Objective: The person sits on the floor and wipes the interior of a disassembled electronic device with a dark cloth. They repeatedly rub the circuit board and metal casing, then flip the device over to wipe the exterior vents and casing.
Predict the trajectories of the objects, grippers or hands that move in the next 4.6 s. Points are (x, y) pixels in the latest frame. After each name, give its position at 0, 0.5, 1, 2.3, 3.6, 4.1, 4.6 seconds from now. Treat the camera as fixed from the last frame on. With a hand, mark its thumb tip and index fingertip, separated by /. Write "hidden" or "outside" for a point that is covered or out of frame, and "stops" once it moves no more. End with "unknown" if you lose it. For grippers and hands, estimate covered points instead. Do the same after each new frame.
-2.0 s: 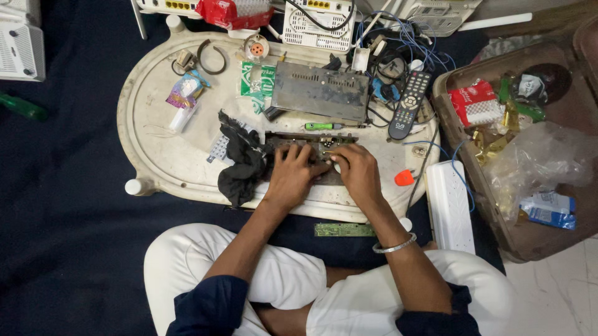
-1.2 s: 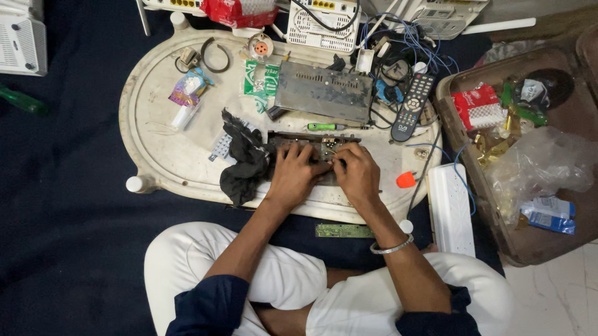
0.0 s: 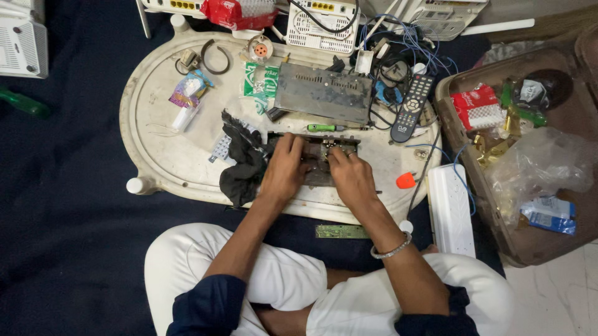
left hand: (308, 167)/(304, 143) (307, 168)/(292, 141) stops
right hand: (341, 166)/(333, 158) (337, 168)/(325, 155) (333, 165)/(333, 163) (336, 158)/(336, 152) (334, 158)/(338, 145) stops

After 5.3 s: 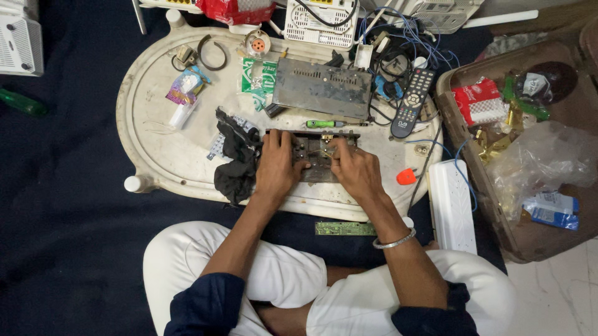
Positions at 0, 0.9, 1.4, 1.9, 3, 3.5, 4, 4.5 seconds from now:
left hand: (308, 165)/(293, 140) (307, 165)/(293, 141) (307, 165)/(293, 141) (307, 166)/(294, 141) (308, 165)/(295, 142) (307, 165)/(314, 153) (313, 168)/(326, 160) (312, 170)/(327, 161)

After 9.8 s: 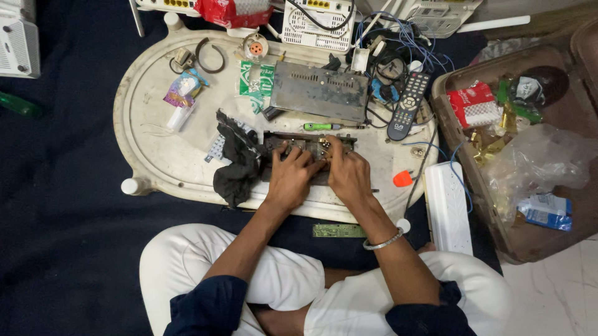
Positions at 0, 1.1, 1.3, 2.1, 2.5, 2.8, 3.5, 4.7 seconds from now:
grey vented metal cover: (319, 91) (319, 91) (319, 91) (319, 91) (319, 91) (319, 91) (319, 91) (329, 128)
left hand: (306, 176)/(324, 161) (312, 164)/(306, 158) (299, 151)/(296, 129) (288, 143)/(280, 123) (284, 144)/(279, 127) (298, 145)/(290, 120) (282, 127)/(272, 104) (281, 127)/(273, 115)
right hand: (338, 160)/(331, 136) (349, 152)/(339, 142) (345, 163)/(331, 149) (351, 180)/(349, 152) (343, 175)/(344, 155) (346, 159)/(351, 140) (347, 143)/(365, 119) (356, 144)/(379, 125)

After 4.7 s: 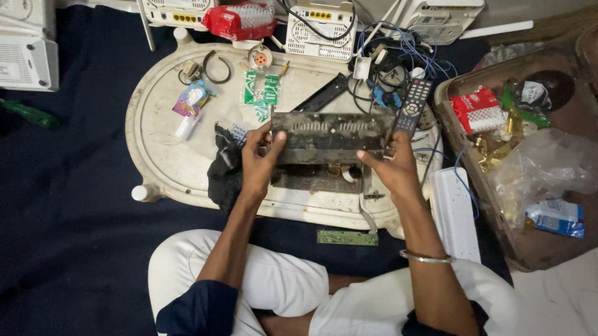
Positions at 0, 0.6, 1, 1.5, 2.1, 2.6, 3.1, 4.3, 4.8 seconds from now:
grey vented metal cover: (332, 136) (330, 161) (324, 157) (324, 159) (325, 161) (327, 182) (324, 167) stops
left hand: (283, 136)/(275, 124) (292, 148)/(279, 141) (284, 145)/(271, 140) (279, 142)/(269, 143) (281, 149)/(279, 151) (281, 184)/(270, 166) (283, 160)/(274, 154) (281, 153)/(275, 154) (281, 145)/(272, 141)
right hand: (358, 152)/(382, 132) (361, 156)/(384, 163) (359, 154)/(375, 162) (355, 159)/(375, 167) (351, 161)/(376, 160) (353, 186)/(380, 161) (353, 157)/(376, 155) (351, 154)/(373, 165) (351, 153)/(368, 163)

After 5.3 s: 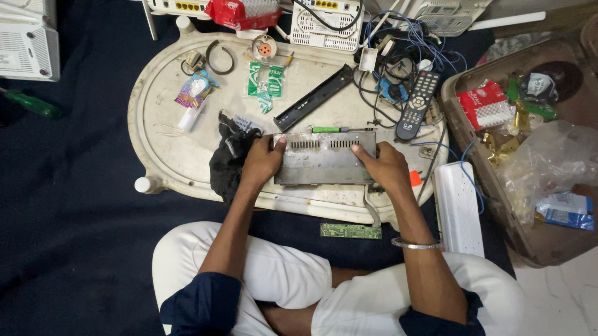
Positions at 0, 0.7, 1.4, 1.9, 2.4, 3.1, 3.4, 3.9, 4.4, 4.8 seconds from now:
left hand: (283, 138)/(274, 138) (283, 136)/(273, 134) (287, 141)/(276, 130) (288, 143)/(281, 133) (287, 134)/(282, 132) (289, 135)/(276, 130) (283, 133)/(286, 133) (287, 138)/(281, 134) (292, 145)/(278, 137) (294, 147)/(278, 140)

